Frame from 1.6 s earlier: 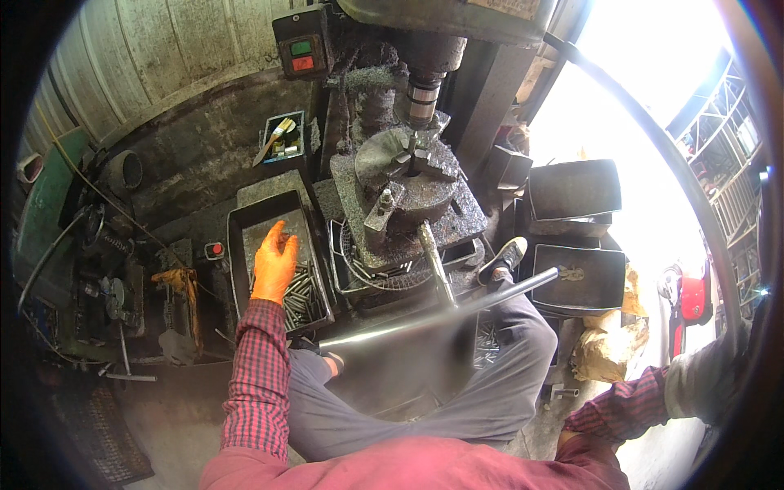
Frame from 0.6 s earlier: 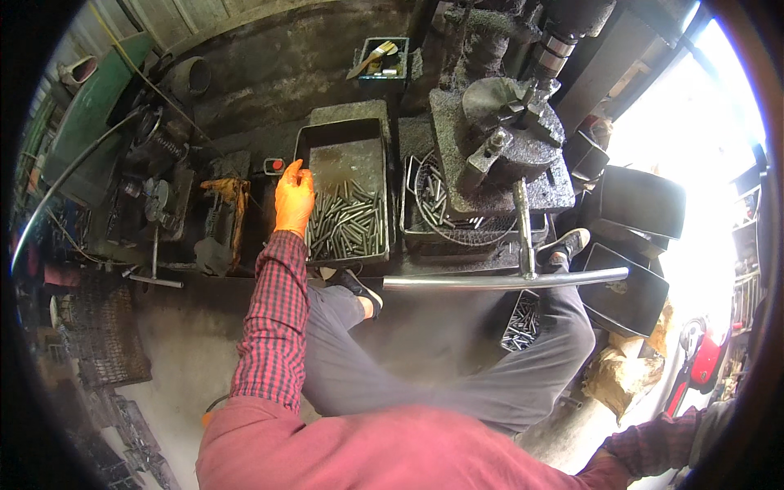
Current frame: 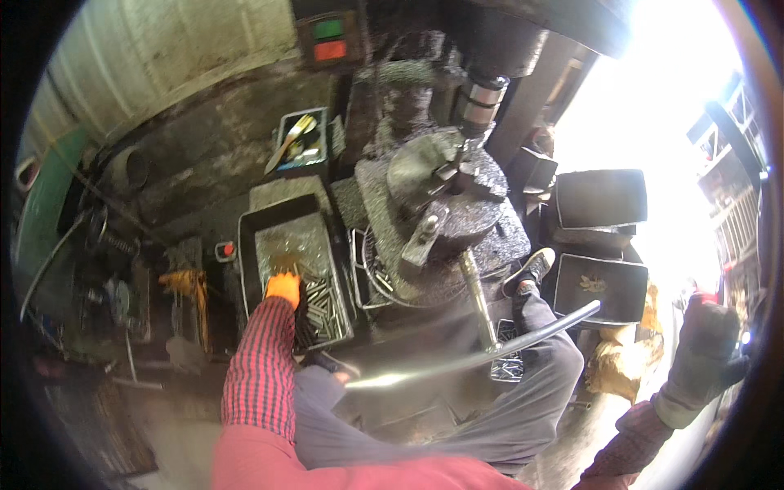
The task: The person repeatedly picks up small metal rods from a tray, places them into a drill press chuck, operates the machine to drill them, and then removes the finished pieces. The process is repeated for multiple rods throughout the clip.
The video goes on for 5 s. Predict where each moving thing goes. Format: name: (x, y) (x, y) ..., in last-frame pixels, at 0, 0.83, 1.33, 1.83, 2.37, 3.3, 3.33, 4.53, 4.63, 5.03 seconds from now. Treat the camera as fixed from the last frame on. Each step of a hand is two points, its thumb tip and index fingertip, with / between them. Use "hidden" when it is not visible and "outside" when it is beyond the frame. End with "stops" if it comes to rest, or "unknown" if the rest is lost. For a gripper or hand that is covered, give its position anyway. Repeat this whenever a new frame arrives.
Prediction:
large steel T-handle chuck key: (490, 353) (490, 353) (491, 345) (523, 390) (504, 367) (472, 339) (476, 343) (488, 351) (481, 344) (482, 345)
small metal rod: hidden (276, 264) (381, 313) (331, 312) (399, 183) (453, 150) (453, 150) (460, 158) stops
left hand: (295, 285)/(294, 282) (285, 267)/(277, 262) (378, 314)/(370, 307) (325, 304)/(332, 296) (375, 181)/(375, 169) (442, 164)/(435, 158) (442, 164)/(436, 158) (417, 160)/(404, 122) (345, 160)/(336, 128) (291, 190)/(276, 171)

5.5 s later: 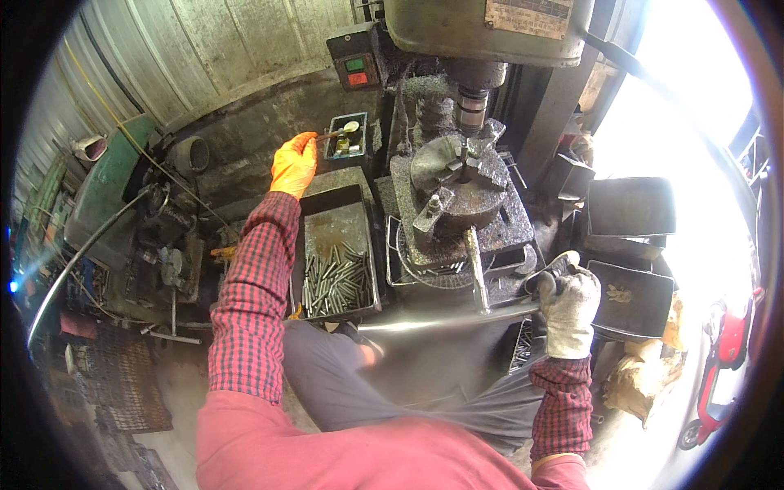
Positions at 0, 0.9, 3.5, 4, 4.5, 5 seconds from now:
long curved drill press feed lever: (692, 122) (692, 122) hidden hidden hidden (682, 226)
small oil brush: (334, 132) (426, 148) (339, 140) stops
left hand: (315, 141)/(315, 137) (386, 160)/(393, 153) (348, 251)/(336, 237) stops

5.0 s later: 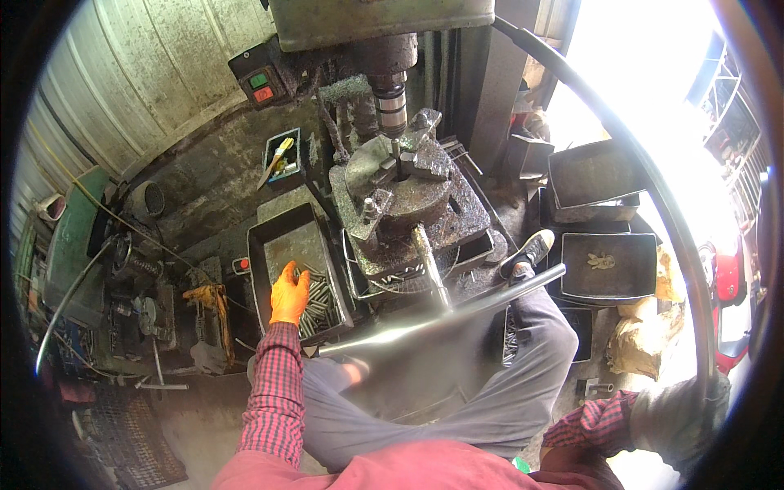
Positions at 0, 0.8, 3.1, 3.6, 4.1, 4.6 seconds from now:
long curved drill press feed lever: (653, 175) (652, 177) hidden hidden (680, 147) (680, 147)
left hand: (305, 273)/(293, 263) (304, 272)/(291, 261) (303, 265)/(291, 258) (301, 264)/(289, 255) (292, 265)/(283, 256) (384, 341)/(398, 314)

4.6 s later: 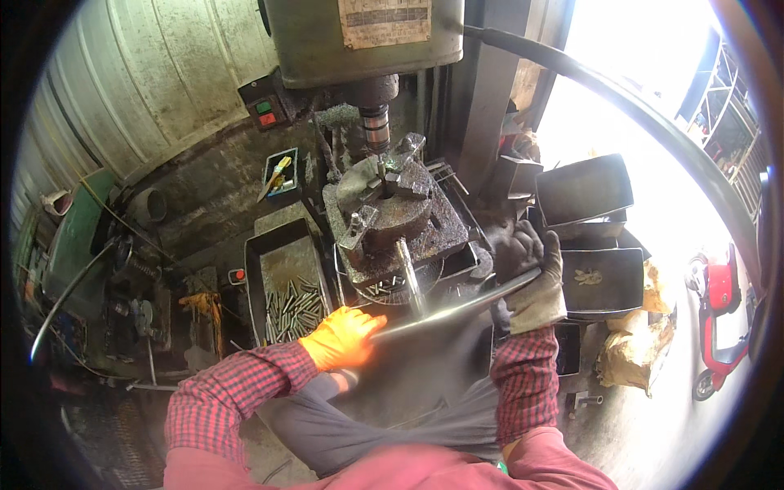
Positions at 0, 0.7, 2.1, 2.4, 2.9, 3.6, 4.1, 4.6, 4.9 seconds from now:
large steel T-handle chuck key: (424, 322) (413, 310) (421, 323) (421, 323) (419, 322) (421, 320) (421, 311) (425, 306) (425, 321)
small metal rod: (382, 171) (382, 171) (351, 151) (370, 164) (380, 166) stops
left hand: (369, 346)/(383, 321) (357, 187)/(343, 175) (359, 152)/(359, 146) (362, 160)/(364, 156) (380, 177)/(379, 175) stops
right hand: (556, 238)/(528, 227) (337, 277)/(340, 276) (488, 375)/(493, 343) (493, 383)/(497, 351) (449, 335)/(471, 296) (417, 320)/(436, 283) (433, 302)/(439, 249) (361, 332)/(344, 283) (511, 249)/(523, 219)

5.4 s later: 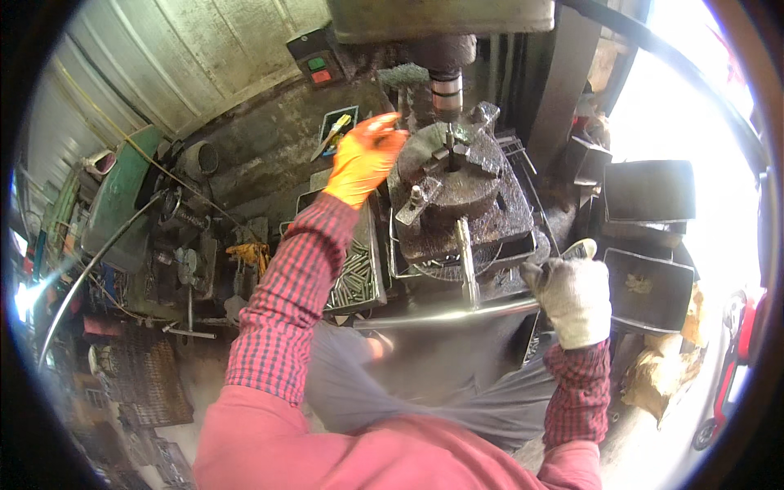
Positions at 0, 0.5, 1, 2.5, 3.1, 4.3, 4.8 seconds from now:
long curved drill press feed lever: (696, 76) (696, 76) (696, 76) (696, 76) (754, 195) hidden (700, 219)
left hand: (403, 140)/(394, 118) (313, 136)/(313, 134) (306, 140)/(305, 140) (309, 160)/(279, 156) (324, 244)/(312, 239) (333, 251)/(321, 240) (333, 252)/(320, 241)
right hand: (526, 267)/(552, 285) (527, 267)/(558, 282) (530, 267)/(556, 279) (532, 265)/(554, 266) unknown

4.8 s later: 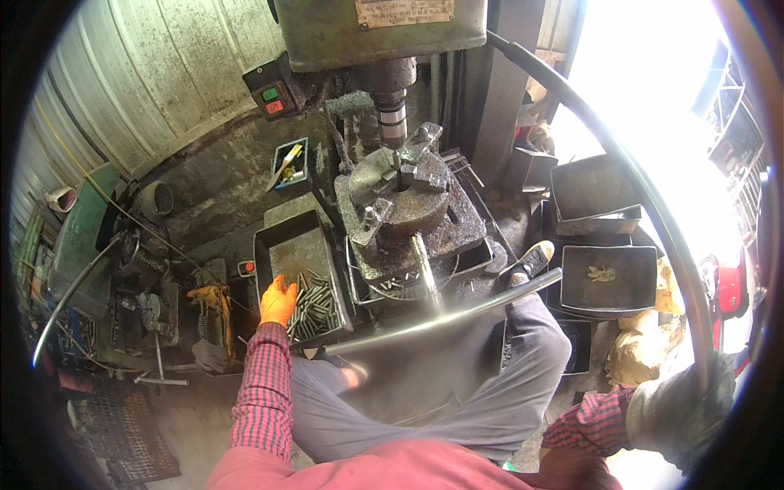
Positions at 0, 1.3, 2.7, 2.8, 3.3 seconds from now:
long curved drill press feed lever: (647, 190) (626, 204) (641, 175) (642, 175) (651, 166)
right hand: (729, 355)/(729, 386) (698, 372)/(691, 406) (728, 331)/(722, 360) (731, 330)/(729, 351) (741, 316)/(730, 349)

